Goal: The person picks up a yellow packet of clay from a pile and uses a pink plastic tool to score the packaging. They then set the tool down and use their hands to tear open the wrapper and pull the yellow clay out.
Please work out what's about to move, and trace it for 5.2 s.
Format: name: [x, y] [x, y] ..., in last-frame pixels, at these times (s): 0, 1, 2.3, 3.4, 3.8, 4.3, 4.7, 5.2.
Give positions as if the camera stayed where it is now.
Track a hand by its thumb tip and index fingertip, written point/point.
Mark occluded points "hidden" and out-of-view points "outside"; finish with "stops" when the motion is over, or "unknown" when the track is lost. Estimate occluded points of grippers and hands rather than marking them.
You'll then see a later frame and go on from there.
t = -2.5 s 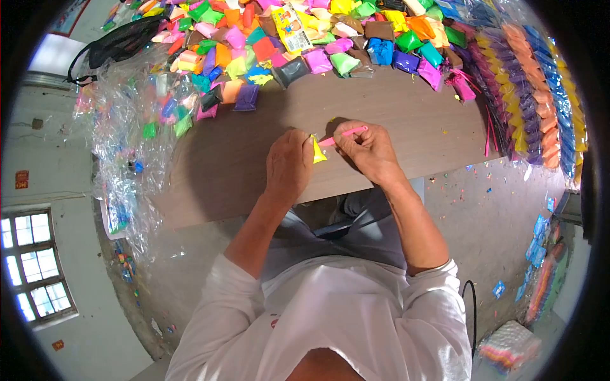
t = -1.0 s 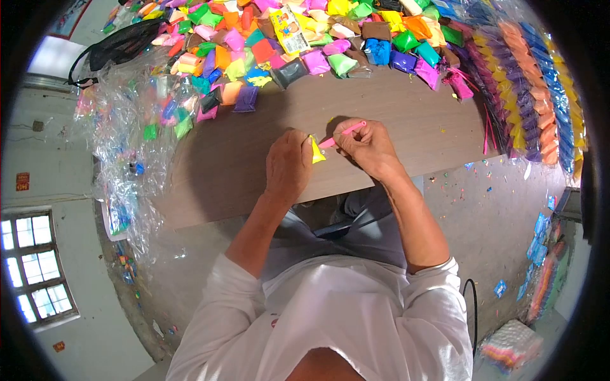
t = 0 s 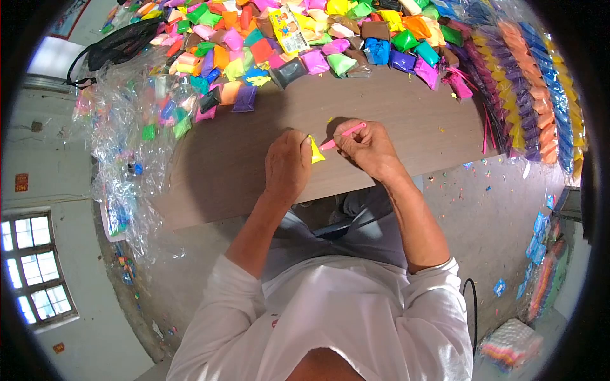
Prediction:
yellow clay packet: [316, 153] [316, 154] [290, 169] [289, 165] [311, 155] [318, 156] stops
pink plastic clay tool: [342, 135] [334, 135] [429, 104] stops
left hand: [307, 141]/[302, 142] [307, 140]/[302, 141] [280, 166]/[288, 161] [281, 167]/[291, 165] [295, 145]/[290, 141] [312, 150]/[310, 143] stops
right hand: [341, 137]/[338, 142] [330, 137]/[329, 138] [293, 171]/[292, 160] [311, 158]/[307, 165] [333, 156]/[327, 167] [352, 155]/[352, 154] [337, 153]/[336, 149] [334, 149]/[334, 149]

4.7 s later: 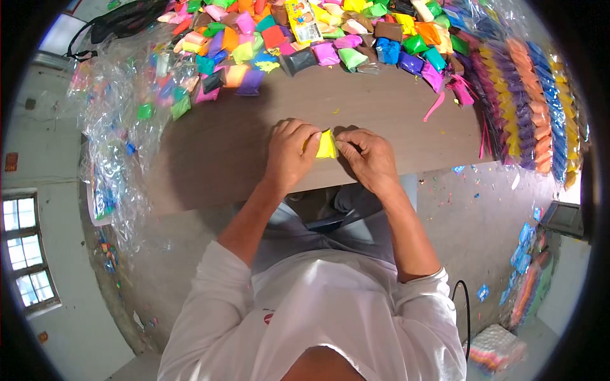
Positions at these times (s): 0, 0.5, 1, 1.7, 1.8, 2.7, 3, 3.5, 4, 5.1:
yellow clay packet: [325, 145] [325, 145] [325, 153] [327, 151] [327, 150] [317, 144] [307, 138] [318, 145] stops
left hand: [317, 135]/[315, 131] [317, 137]/[315, 132] [319, 137]/[316, 134] [319, 140]/[316, 137] [319, 140]/[315, 137] [316, 134]/[314, 134] [317, 134]/[312, 136] [315, 133]/[306, 141] stops
right hand: [344, 144]/[343, 140] [340, 140]/[340, 140] [333, 135]/[333, 142] [343, 154]/[344, 156] [342, 151]/[344, 152] [328, 143]/[327, 151] [323, 142]/[327, 144] [331, 131]/[325, 140] [324, 131]/[322, 136] [327, 134]/[325, 142]

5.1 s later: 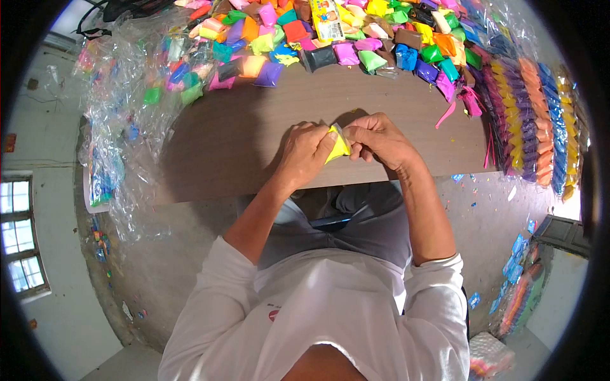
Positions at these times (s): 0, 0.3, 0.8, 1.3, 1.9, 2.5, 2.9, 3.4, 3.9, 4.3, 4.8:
pink plastic clay tool: [446, 114] [446, 114] [446, 114] [446, 114] [446, 114] [446, 114] [446, 114] [446, 114] [417, 141] [411, 160] [367, 131]
right hand: [347, 132]/[344, 140] [350, 134]/[347, 143] [347, 132]/[346, 143] [346, 138]/[344, 143] [348, 142]/[345, 143] [350, 145]/[351, 148] [351, 143]/[350, 145] [472, 126]/[472, 112] [402, 173]/[417, 142] [409, 173]/[412, 165] [368, 125]/[363, 126]

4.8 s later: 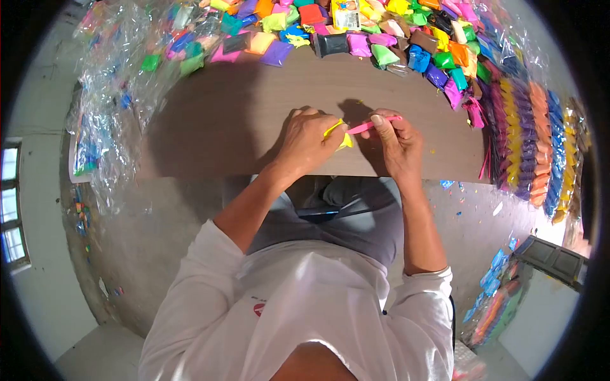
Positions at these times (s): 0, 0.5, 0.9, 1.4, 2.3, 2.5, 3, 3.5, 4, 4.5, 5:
pink plastic clay tool: [374, 124] [375, 119] [378, 122] [371, 128] [374, 124] [374, 122] [374, 120] [375, 119] [380, 119] [375, 123] [394, 119]
right hand: [375, 118]/[369, 118] [365, 123]/[364, 125] [369, 123]/[367, 123] [363, 131]/[362, 133] [365, 127]/[361, 130] [365, 124]/[362, 126] [365, 121]/[363, 124] [366, 121]/[364, 125] [371, 120]/[367, 123] [366, 127]/[362, 132] [386, 116]/[380, 122]

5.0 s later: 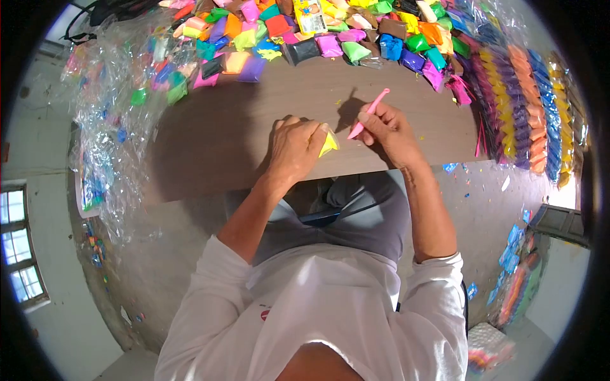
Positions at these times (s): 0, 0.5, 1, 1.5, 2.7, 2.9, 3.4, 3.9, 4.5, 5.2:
pink plastic clay tool: [368, 112] [437, 111] [465, 114] [381, 135] [361, 138] [360, 144] [364, 143] [362, 144] [364, 145] [358, 143]
left hand: [325, 129]/[317, 136] [323, 123]/[317, 134] [319, 118]/[311, 132] [323, 122]/[313, 134] stops
right hand: [361, 112]/[357, 118] [432, 110]/[428, 121] [459, 107]/[457, 112] [368, 133]/[367, 135] [347, 133]/[351, 135] [350, 137]/[354, 140] [354, 139]/[356, 141] [351, 142]/[351, 144] [352, 143]/[354, 146] [347, 142]/[350, 144]

